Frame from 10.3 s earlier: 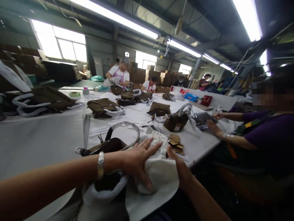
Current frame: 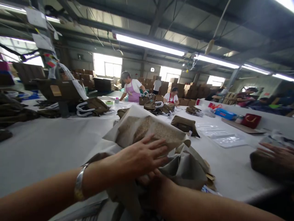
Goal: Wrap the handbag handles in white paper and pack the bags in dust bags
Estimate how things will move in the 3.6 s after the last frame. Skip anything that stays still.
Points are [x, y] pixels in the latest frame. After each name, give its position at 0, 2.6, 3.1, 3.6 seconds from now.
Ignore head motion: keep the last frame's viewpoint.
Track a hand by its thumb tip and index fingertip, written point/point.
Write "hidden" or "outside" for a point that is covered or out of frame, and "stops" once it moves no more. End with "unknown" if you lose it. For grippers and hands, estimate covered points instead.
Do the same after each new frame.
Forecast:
olive handbag with white-wrapped handles: hidden [142, 157] [149, 174] [151, 174]
large grey-white paper sheet: [147, 147] [147, 177] [130, 170] [124, 174]
right hand: [140, 194]/[136, 189] [169, 178]/[160, 181] [156, 154]/[150, 149] [152, 150]/[143, 141]

